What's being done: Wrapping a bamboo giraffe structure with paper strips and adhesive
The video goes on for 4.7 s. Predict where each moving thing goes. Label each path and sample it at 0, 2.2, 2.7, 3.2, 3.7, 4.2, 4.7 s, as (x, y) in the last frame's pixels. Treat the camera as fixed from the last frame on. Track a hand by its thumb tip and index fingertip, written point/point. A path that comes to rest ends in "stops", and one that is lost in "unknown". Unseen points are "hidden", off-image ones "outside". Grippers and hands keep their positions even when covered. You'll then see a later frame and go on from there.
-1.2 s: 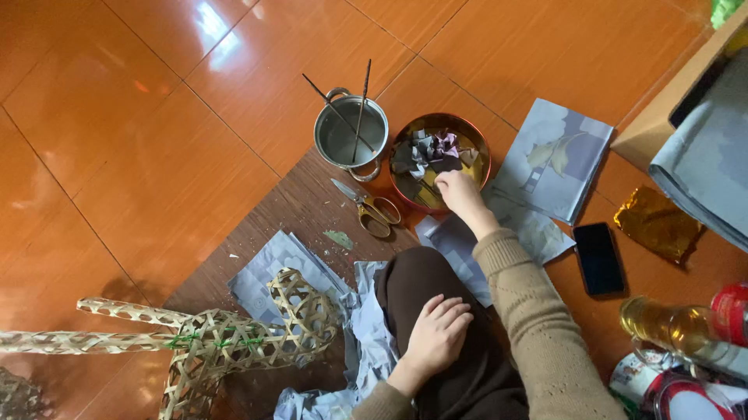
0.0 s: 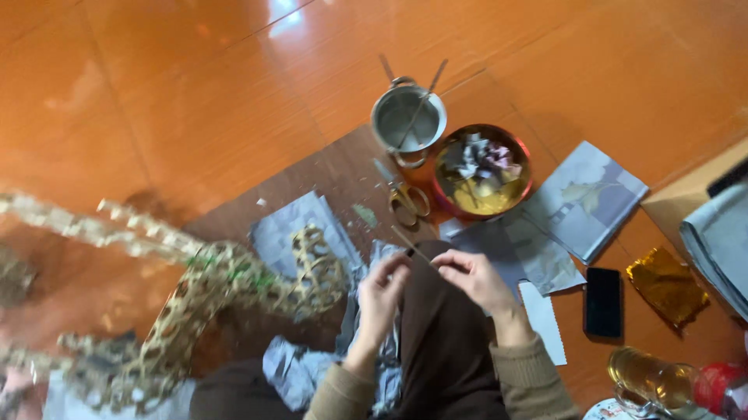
thin bamboo strip: (415, 247) hidden hidden hidden (310, 267) (301, 300) (292, 311)

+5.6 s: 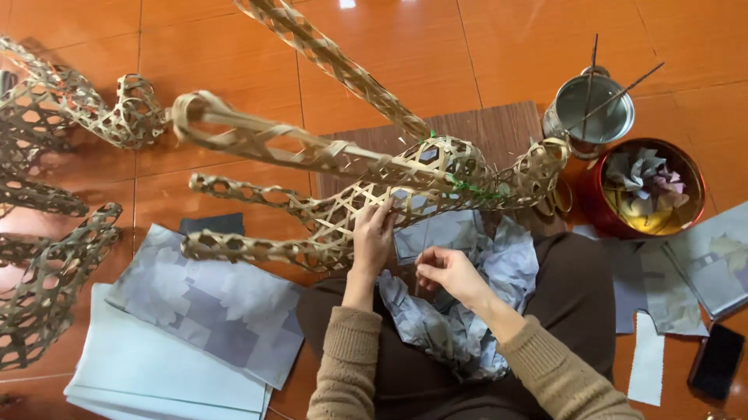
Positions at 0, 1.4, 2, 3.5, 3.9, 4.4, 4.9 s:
woven bamboo giraffe frame with green ties: (392, 192) (385, 198) (389, 196) (406, 184) (406, 179) (398, 179) (390, 188)
thin bamboo strip: (415, 271) (397, 217) (404, 208) (429, 189) (424, 188) (430, 190) hidden
left hand: (398, 216)/(393, 201) (380, 226)/(378, 199) (394, 217)/(394, 212) (415, 192)/(416, 187) (417, 195)/(421, 188) (421, 195)/(425, 190) (423, 194)/(428, 187)
right hand: (417, 269)/(414, 263) (406, 213)/(407, 215) (419, 202)/(416, 203) (443, 202)/(442, 192) (443, 208)/(431, 187) (448, 212)/(446, 192) (447, 210)/(447, 193)

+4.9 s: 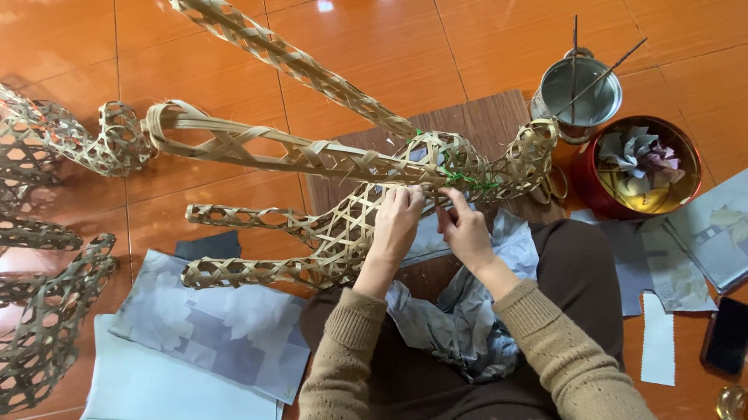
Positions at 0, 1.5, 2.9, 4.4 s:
woven bamboo giraffe frame with green ties: (380, 192) (384, 196) (408, 194) (377, 230)
left hand: (413, 196)/(417, 187) (387, 216)/(385, 210) (393, 189)/(379, 192) (349, 214)/(341, 201)
right hand: (439, 209)/(438, 192) (445, 214)/(439, 194) (529, 213)/(526, 211) (395, 195)/(387, 193)

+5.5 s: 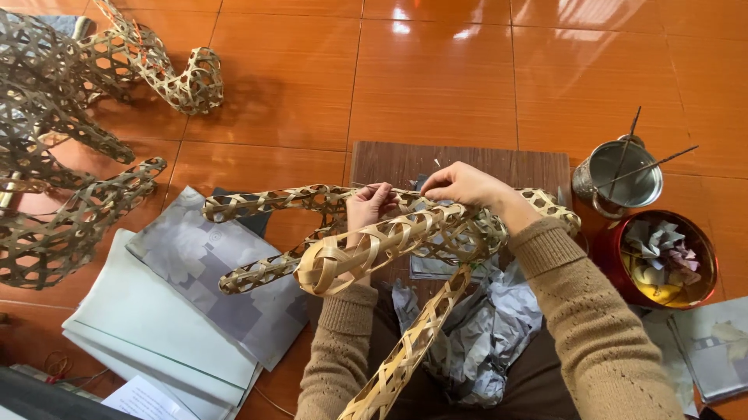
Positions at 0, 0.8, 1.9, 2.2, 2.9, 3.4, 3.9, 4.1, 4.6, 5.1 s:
left hand: (388, 184)/(388, 186) (389, 207)/(393, 197) (426, 197)/(429, 192) (438, 208)/(439, 198) (424, 202)/(422, 196) (427, 203)/(428, 203) (430, 211)/(427, 204) (430, 211)/(425, 205) (422, 211)/(420, 201) (419, 216)/(419, 193)
right hand: (427, 200)/(421, 197) (458, 200)/(447, 201) (447, 204)/(442, 201) (447, 205)/(441, 198) (450, 199)/(443, 203) (452, 208)/(444, 205) (451, 205)/(447, 204) (451, 204)/(447, 203) (449, 203)/(446, 201) (449, 201)/(445, 197)

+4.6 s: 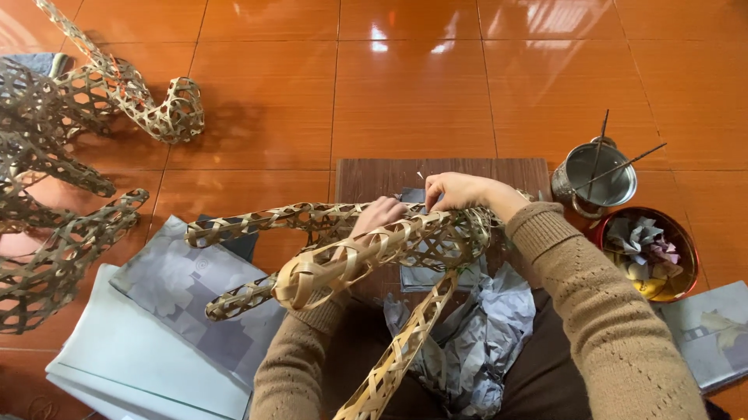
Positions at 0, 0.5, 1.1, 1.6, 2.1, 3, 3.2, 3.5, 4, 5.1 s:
woven bamboo giraffe frame with green ties: (392, 237) (393, 235) (389, 228) (327, 215) (256, 200) (250, 198) stops
notched grey patterned paper sheet: hidden hidden (615, 343) (615, 343) (619, 340) (640, 351) (657, 359) (634, 335) (456, 251) (438, 246)
left hand: (407, 225)/(404, 215) (405, 230)/(403, 207) (409, 263)/(415, 251) unknown
right hand: (432, 216)/(429, 214) (432, 214)/(428, 210) (568, 300)/(563, 295) (597, 355)/(604, 357) (594, 359)/(600, 362) (644, 372)/(642, 375) (659, 378)/(666, 381) (607, 349)/(609, 346) (525, 256)/(521, 251) (598, 211)/(601, 205)

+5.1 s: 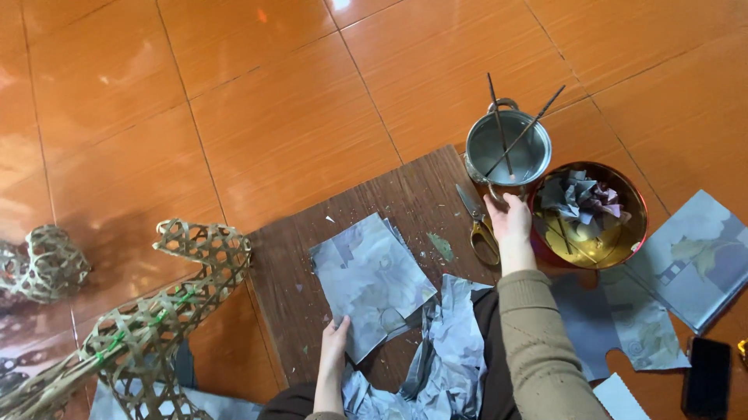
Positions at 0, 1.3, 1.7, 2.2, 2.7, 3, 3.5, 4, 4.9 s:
small metal glue pot: (507, 149) (438, 203) stops
thin dark glue brush: (499, 120) (411, 159) hidden hidden hidden hidden hidden hidden hidden
thin brown glue brush: (526, 131) (526, 131) (526, 131) (447, 194) (451, 195) (460, 205) (445, 221) (458, 223) (447, 226)
right hand: (504, 194)/(505, 186) (432, 202)/(413, 195) (483, 172)/(485, 166) (467, 206)/(466, 197) (470, 203)/(472, 207) (485, 216)/(486, 224) (458, 240)/(458, 238) (473, 234)/(474, 239) (467, 240)/(467, 248)

